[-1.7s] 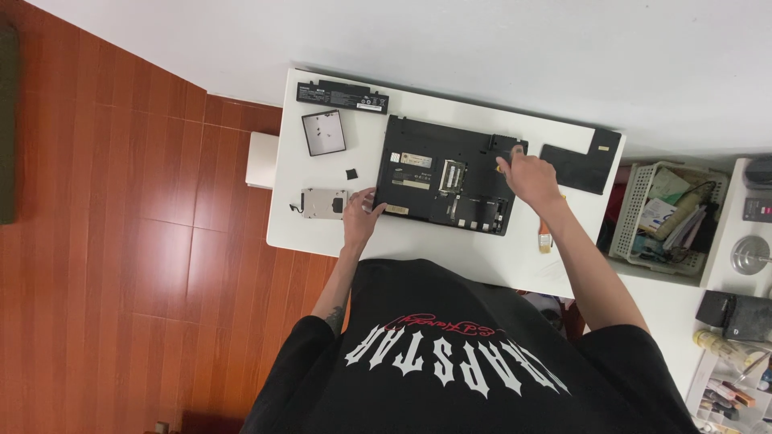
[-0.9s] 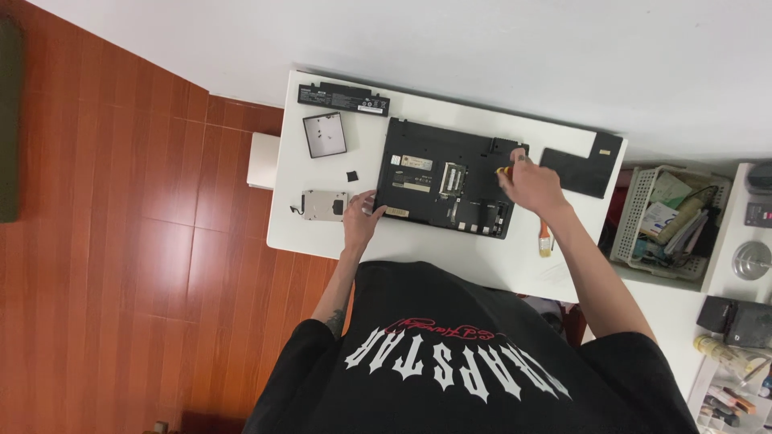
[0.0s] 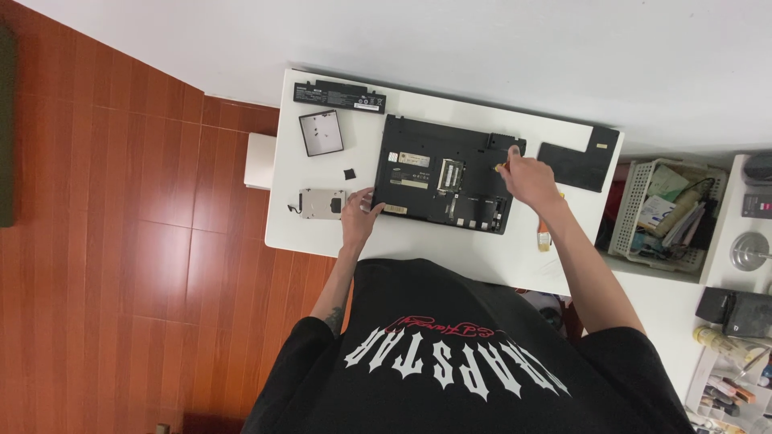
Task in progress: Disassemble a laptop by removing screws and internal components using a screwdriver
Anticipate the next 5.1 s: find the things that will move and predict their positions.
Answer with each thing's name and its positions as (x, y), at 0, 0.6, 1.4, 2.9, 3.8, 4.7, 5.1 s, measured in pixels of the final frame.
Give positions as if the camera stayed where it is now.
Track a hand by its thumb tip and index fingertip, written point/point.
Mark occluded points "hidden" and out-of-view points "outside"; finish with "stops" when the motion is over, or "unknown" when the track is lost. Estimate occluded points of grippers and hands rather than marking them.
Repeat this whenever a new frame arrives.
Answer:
left hand: (382, 203)/(370, 189) (383, 203)/(372, 189) (383, 202)/(372, 187) (385, 195)/(386, 189) stops
right hand: (503, 168)/(513, 164) (506, 175)/(516, 157) (507, 165)/(525, 178) (506, 170)/(514, 166) (499, 166)/(502, 160) (500, 172)/(505, 157) (499, 173)/(501, 167)

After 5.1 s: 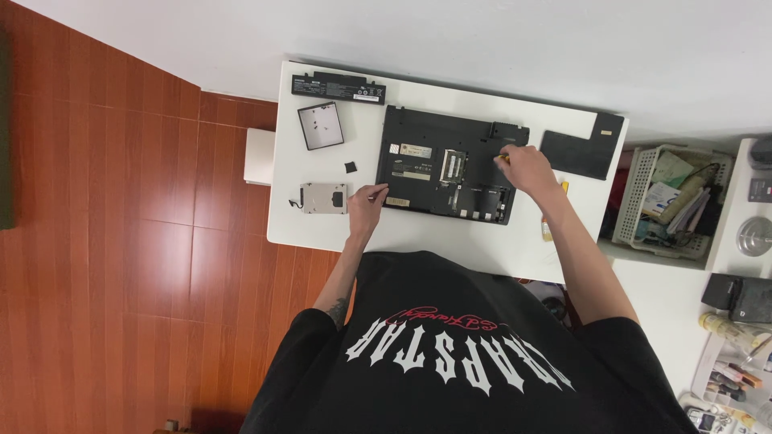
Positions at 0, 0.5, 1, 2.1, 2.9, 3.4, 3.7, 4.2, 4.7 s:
red and yellow screwdriver: (503, 157) (517, 157) (471, 207) (532, 169) (548, 187) (546, 185) (540, 183) (528, 179) (522, 179)
left hand: (386, 191)/(386, 185) (387, 189)/(387, 184) (423, 204)/(428, 198) (390, 156)/(384, 156) (378, 171)/(376, 166) (379, 175)/(378, 170) (382, 171)/(379, 167) (398, 169)/(393, 165) (394, 160)/(390, 158)
right hand: (501, 164)/(503, 158) (516, 160)/(515, 157) (472, 209)/(467, 199) (509, 166)/(520, 174) (515, 185)/(538, 195) (514, 182)/(536, 191) (511, 180)/(530, 188) (505, 174)/(518, 174) (503, 179)/(519, 170)

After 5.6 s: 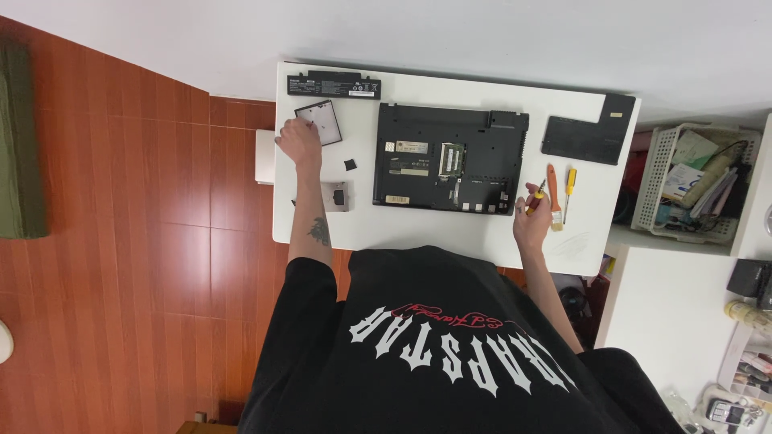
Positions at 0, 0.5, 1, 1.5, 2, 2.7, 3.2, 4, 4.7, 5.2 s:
red and yellow screwdriver: (536, 198) (487, 200) (493, 204) (484, 202) (467, 197) (474, 198) (471, 201) (482, 212) (518, 158) (506, 150)
left hand: (309, 130)/(308, 128) (302, 134)/(300, 130) (293, 134)/(304, 138) (301, 129)/(299, 127) (415, 179)/(415, 175) (429, 185)/(432, 186) (431, 187)/(432, 189) (446, 208)/(456, 201) (418, 179)/(418, 158) (372, 194)/(367, 180)
right hand: (522, 199)/(527, 189) (475, 200)/(482, 210) (479, 204)/(486, 213) (470, 204)/(479, 212) (465, 199)/(467, 187) (474, 199)/(472, 190) (469, 199)/(463, 194) (481, 216)/(476, 204) (516, 165)/(518, 156) (507, 156)/(507, 149)

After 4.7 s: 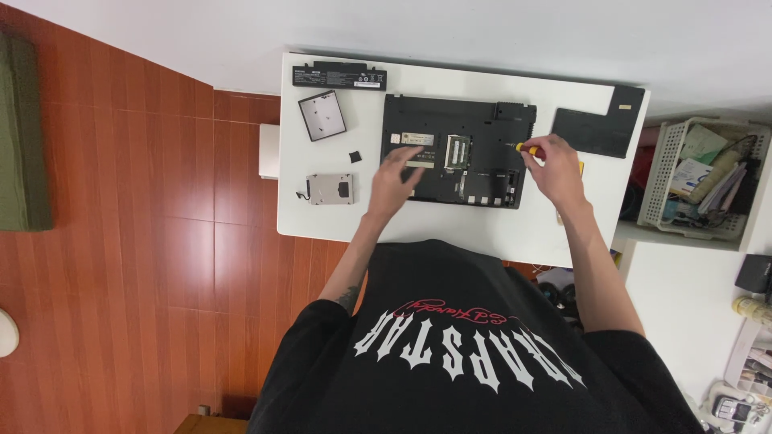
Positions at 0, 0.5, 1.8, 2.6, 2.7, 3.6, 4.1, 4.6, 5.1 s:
red and yellow screwdriver: (526, 148) (513, 141) (510, 137) stops
left hand: (425, 169)/(425, 148) (378, 185)/(373, 171) (388, 191)/(377, 175) stops
right hand: (524, 156)/(526, 146) (514, 146)/(515, 140) (509, 141)/(510, 138) (513, 139)/(521, 136) (508, 138)/(522, 132) (513, 141)/(519, 132) (509, 136)/(524, 131) (516, 141)/(525, 137) (510, 135)/(527, 132)

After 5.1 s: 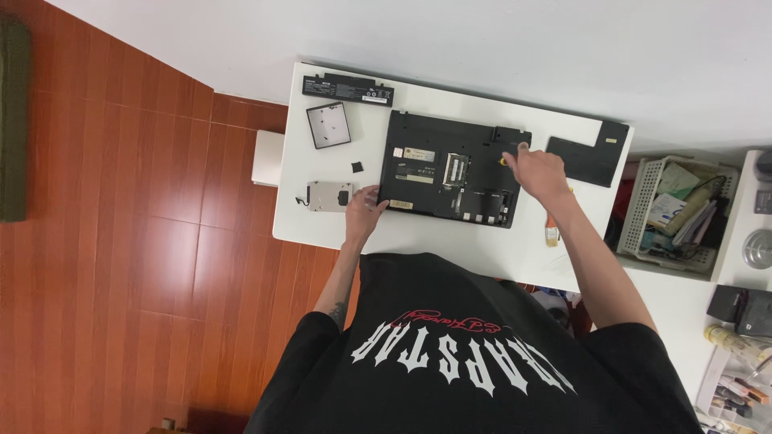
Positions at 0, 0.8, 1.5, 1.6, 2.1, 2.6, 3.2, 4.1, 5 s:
right hand: (510, 157)/(524, 155) (508, 160)/(521, 150) (508, 158)/(521, 150) (512, 157)/(523, 155) (507, 153)/(523, 147) (506, 164)/(520, 153) (513, 158)/(532, 155) (513, 175)/(527, 156) (505, 152)/(522, 145)

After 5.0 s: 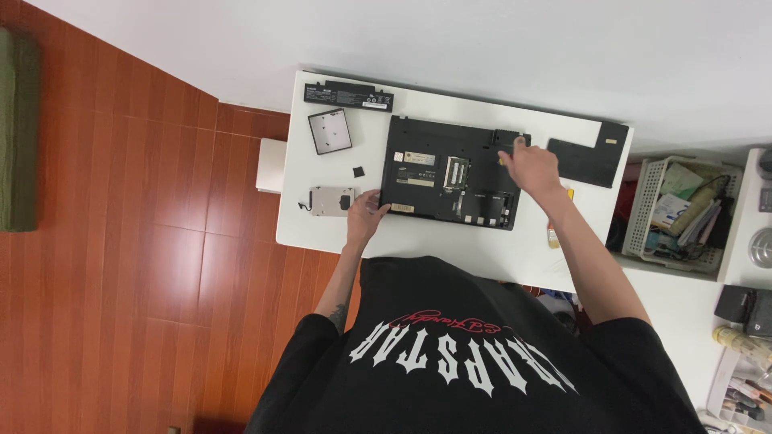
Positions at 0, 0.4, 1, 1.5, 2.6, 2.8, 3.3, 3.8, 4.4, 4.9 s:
red and yellow screwdriver: (503, 160) (520, 166) (518, 165) (498, 191) (478, 229) (478, 230) (478, 229) (480, 229) (472, 221) (459, 225)
left hand: (389, 206)/(378, 192) (387, 206)/(378, 190) (437, 195)/(437, 181) (469, 196)/(470, 176) (422, 235)/(420, 226) (425, 233)/(422, 229) (421, 220)/(419, 216) (320, 143)/(322, 139) (349, 157)/(354, 154) (432, 230)/(432, 221)
right hand: (503, 155)/(521, 148) (521, 163)/(532, 166) (519, 163)/(527, 164) (504, 188)/(512, 187) (486, 226)/(486, 227) (487, 228)/(487, 229) (487, 226)/(487, 227) (489, 228)/(489, 228) (481, 219)/(481, 218) (468, 222)/(468, 219)

